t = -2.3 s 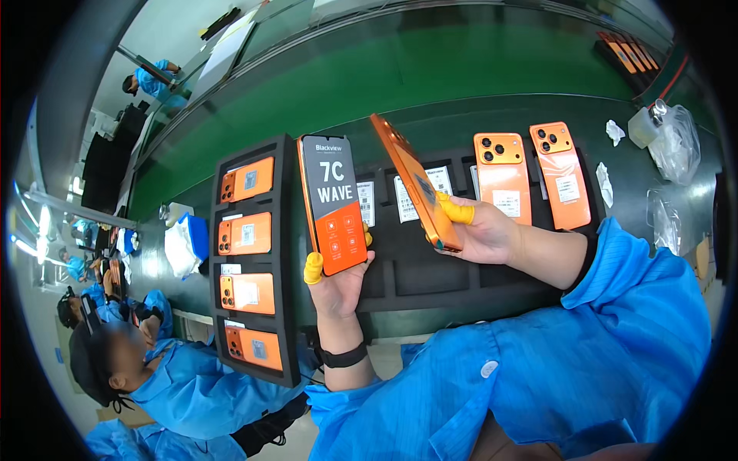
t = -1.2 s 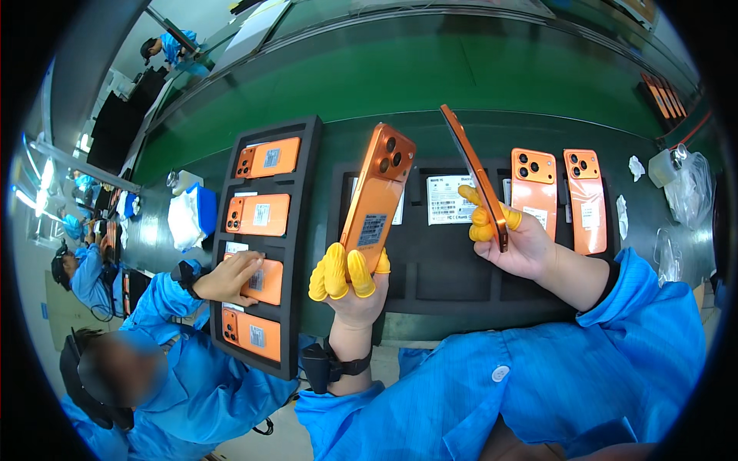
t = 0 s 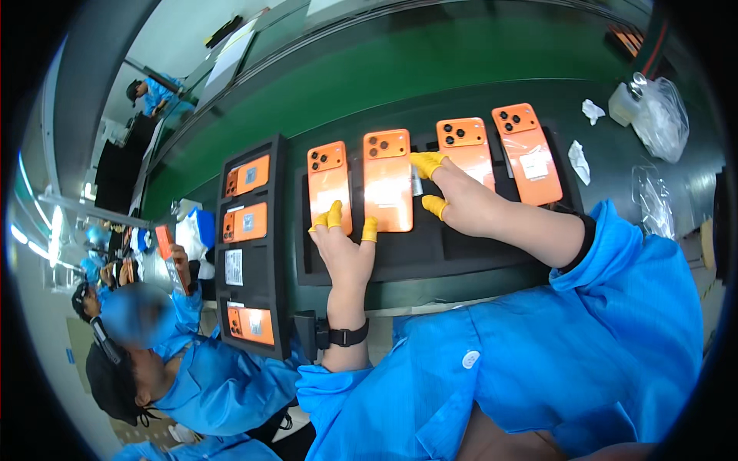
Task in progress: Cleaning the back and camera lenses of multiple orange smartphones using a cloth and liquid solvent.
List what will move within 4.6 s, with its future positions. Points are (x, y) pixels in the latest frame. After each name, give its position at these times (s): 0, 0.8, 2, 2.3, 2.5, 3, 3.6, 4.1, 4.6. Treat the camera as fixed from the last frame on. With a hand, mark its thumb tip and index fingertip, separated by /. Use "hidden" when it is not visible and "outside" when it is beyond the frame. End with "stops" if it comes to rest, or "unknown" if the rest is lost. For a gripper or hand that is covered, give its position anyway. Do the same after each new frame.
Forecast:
clear protective film: (527, 154) (527, 154) (527, 154) (529, 155) (531, 137) (566, 68) (472, 195) (399, 273) hidden
left hand: (370, 219)/(338, 202) (433, 207)/(405, 182) (530, 258)/(532, 226) (540, 257)/(531, 218) (541, 254)/(530, 215) (543, 256)/(532, 219) (454, 205)/(479, 184) (384, 241)/(395, 230) (451, 271)/(461, 251)
right hand: (433, 198)/(421, 161) (527, 195)/(513, 189) (532, 204)/(523, 201) (532, 188)/(532, 181) (538, 125)/(536, 122) (588, 44)/(580, 33) (490, 271)/(479, 266) (469, 222)/(454, 210) (451, 224)/(442, 222)

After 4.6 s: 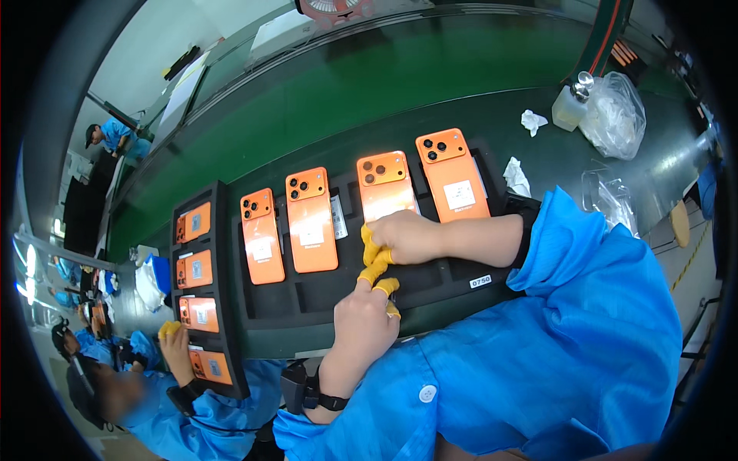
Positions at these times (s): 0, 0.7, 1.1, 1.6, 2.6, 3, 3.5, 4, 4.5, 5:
clear protective film: hidden hidden hidden (497, 323) (619, 220) hidden hidden hidden hidden hidden
clear protective film: (389, 205) (496, 121) (464, 262) (494, 308) (619, 219) hidden hidden hidden hidden hidden
clear protective film: (263, 243) (263, 243) (263, 243) (263, 243) (263, 243) (263, 243) (263, 243) (263, 243) (259, 232) (273, 303)
left hand: (385, 306)/(393, 286) (398, 282)/(394, 266) (405, 269)/(433, 241) (470, 276)/(492, 264) (289, 256)/(250, 247) (292, 266)/(247, 250) (264, 283)/(239, 254) (239, 282)/(226, 271) (282, 274)/(273, 263) (245, 291)/(261, 256)
right hand: (384, 258)/(375, 256) (509, 55)/(485, 49) (422, 312)/(414, 244) (481, 296)/(490, 277) (629, 186)/(641, 172) (512, 157)/(506, 125) (279, 271)/(279, 266) (271, 274)/(268, 271) (255, 199)/(254, 201) (295, 350)/(285, 344)

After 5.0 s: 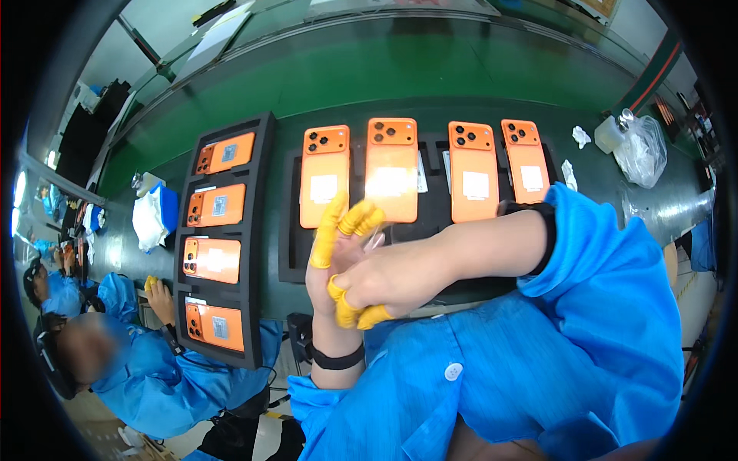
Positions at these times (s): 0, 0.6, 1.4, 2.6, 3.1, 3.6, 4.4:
clear protective film: (364, 248) (342, 274) (375, 251) (420, 262) (468, 250) (487, 242) (545, 249)
clear protective film: (391, 177) (391, 177) (656, 89) (624, 211) (641, 202) (627, 231) hidden
clear plastic bag: (635, 224) (635, 224) (635, 224) (635, 224) (635, 224) (629, 229) (611, 226)
left hand: (309, 234)/(332, 198) (353, 248)/(349, 236) (397, 234)/(375, 217) (337, 209)/(364, 184) (404, 192)/(414, 171) (422, 175)/(444, 170) (491, 186)/(509, 184)
right hand: (367, 311)/(351, 305) (371, 218)/(369, 208) (668, 117)/(666, 102) (618, 228)/(624, 222) (646, 221)/(645, 231) (639, 240)/(652, 241) (619, 192)/(629, 173)

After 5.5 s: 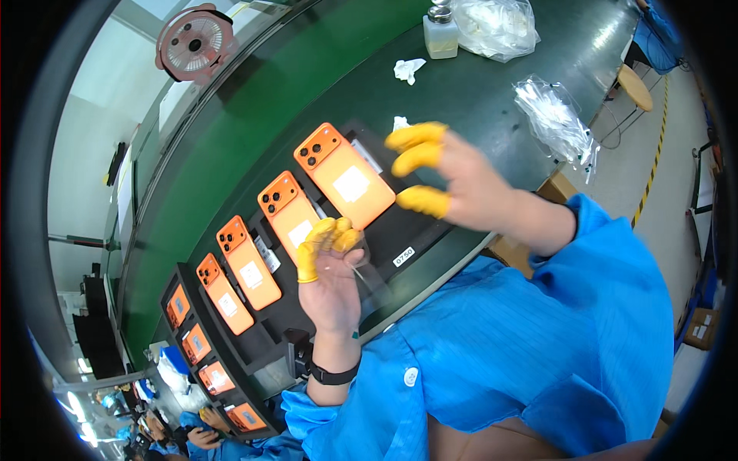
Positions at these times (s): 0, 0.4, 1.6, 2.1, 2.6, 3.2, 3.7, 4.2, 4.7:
white cleaning cloth: (408, 70) (408, 70) (408, 70) (406, 73) (348, 125) (334, 202) (304, 212) (315, 174) (299, 208)
clear protective film: (361, 282) (361, 283) (549, 113) hidden hidden hidden hidden hidden hidden
left hand: (298, 249)/(324, 221) (294, 266)/(324, 232) (266, 288)/(280, 265) (332, 222)/(317, 198) (329, 189)/(313, 176) (282, 208)/(295, 196) (265, 216)/(277, 190) (332, 236)/(323, 226) (271, 234)/(275, 218)
right hand: (412, 196)/(409, 165) (364, 253)/(365, 243) (565, 100)/(554, 89) (411, 71)/(404, 56) (351, 113)/(350, 105) (329, 166)/(327, 171) (319, 187)/(306, 163) (318, 161)/(299, 152) (316, 138)/(306, 121)

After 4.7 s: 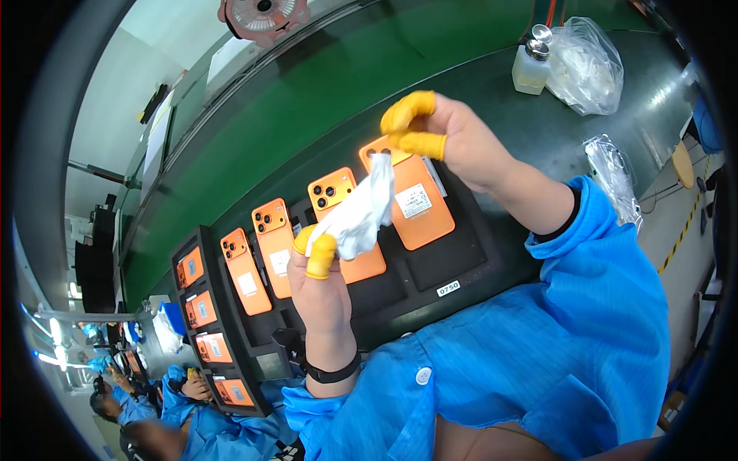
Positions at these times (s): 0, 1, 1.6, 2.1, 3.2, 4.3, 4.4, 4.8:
white cleaning cloth: (360, 214) (372, 255) (394, 231) (445, 207) (426, 97) (405, 174) (423, 185) (403, 188)
left hand: (326, 237)/(333, 220) (338, 261)/(345, 241) (382, 236)/(389, 210) (411, 233)/(392, 217) (423, 253)/(390, 203) stops
right hand: (399, 148)/(392, 127) (388, 250)/(373, 231) (383, 237)/(362, 201) (440, 189)/(425, 179) (426, 99)/(416, 85) (414, 163)/(388, 156) (425, 170)/(399, 165) (417, 177)/(392, 174)

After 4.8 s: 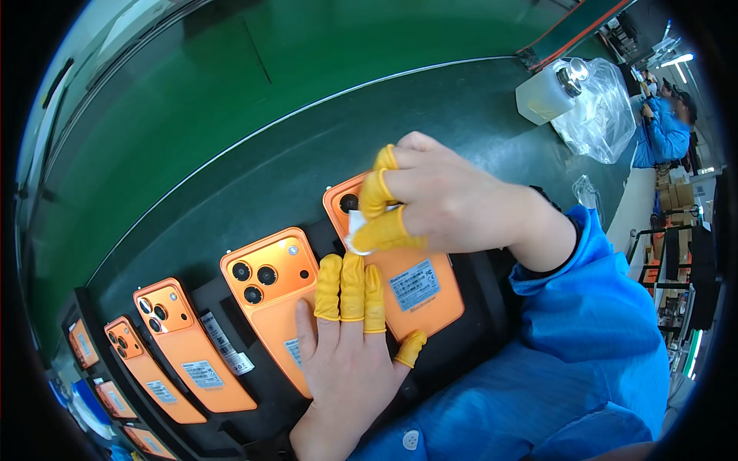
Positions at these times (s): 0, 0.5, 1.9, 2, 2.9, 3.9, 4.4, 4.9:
white cleaning cloth: (357, 233) (385, 222) (402, 200) (398, 194) (439, 134) (552, 64) (235, 241) (262, 276)
left hand: (414, 337)/(368, 272) (415, 337)/(369, 271) (416, 333)/(369, 274) (417, 333)/(369, 274) (414, 334)/(369, 273) (416, 392)/(406, 372) (334, 375)/(254, 315) (340, 377)/(268, 310)
right hand: (409, 238)/(374, 236) (419, 224)/(403, 225) (431, 205)/(407, 200) (427, 202)/(405, 196) (452, 135)/(456, 124) (556, 65)/(558, 61) (262, 239)/(237, 223) (294, 287)/(261, 280)

